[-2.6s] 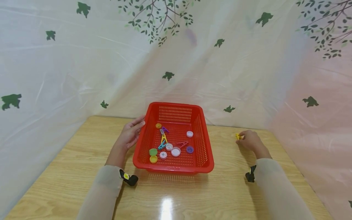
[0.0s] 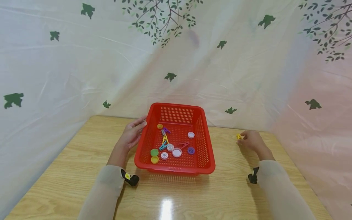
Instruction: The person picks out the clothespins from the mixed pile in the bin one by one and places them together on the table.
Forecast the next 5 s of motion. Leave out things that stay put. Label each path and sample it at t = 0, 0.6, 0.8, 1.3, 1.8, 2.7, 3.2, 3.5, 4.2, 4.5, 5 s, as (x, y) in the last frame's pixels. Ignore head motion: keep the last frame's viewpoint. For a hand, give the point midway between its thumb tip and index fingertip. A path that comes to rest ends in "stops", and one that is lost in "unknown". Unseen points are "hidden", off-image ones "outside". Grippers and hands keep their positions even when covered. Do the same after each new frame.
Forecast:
right hand: (240, 138) (232, 131) (229, 130) (218, 127) (205, 128) (188, 137) (183, 142) (182, 144) (181, 148) stops

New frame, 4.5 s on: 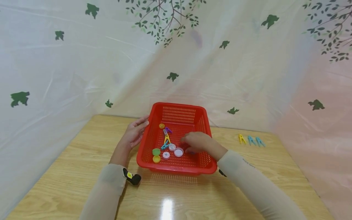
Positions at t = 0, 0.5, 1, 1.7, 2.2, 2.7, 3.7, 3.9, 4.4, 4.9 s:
red clothespin: hidden hidden hidden (181, 142) (182, 143) (182, 144) (179, 138) (180, 137) (179, 135) (180, 133)
right hand: (183, 149) (183, 150) (182, 149) (181, 145) (182, 146) (182, 147) (180, 141) (180, 140) (180, 137) (180, 134)

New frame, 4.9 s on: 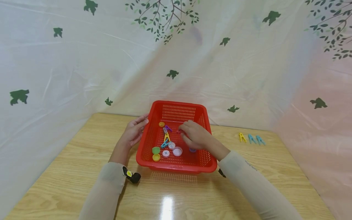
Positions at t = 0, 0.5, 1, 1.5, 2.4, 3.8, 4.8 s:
red clothespin: (180, 133) (180, 130) (188, 126) (197, 122) (215, 123) (228, 136) (229, 141)
right hand: (180, 134) (180, 133) (186, 128) (196, 125) (214, 124) (227, 135) (230, 143)

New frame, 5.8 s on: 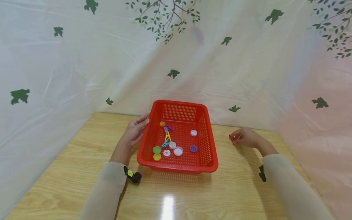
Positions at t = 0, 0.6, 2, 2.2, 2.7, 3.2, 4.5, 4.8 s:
right hand: (232, 140) (231, 139) (237, 129) (235, 126) (229, 120) (220, 116) (190, 111) (183, 113)

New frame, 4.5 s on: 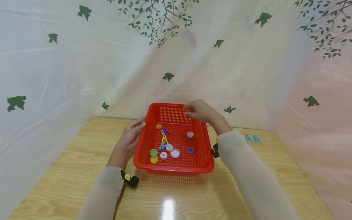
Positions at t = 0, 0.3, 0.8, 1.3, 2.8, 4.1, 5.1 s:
right hand: (185, 113) (178, 115) (169, 119) (164, 125) (164, 144) (164, 144) (165, 138)

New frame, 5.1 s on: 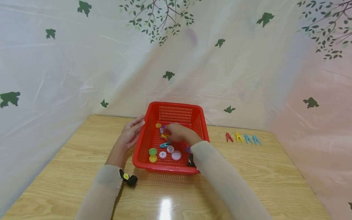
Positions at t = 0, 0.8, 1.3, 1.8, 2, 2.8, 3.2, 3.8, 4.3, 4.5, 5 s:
yellow clothespin: (165, 137) (165, 140) (167, 139) (169, 137) (169, 137) (169, 137) (169, 137) (167, 134) (164, 133) (164, 132) (164, 129)

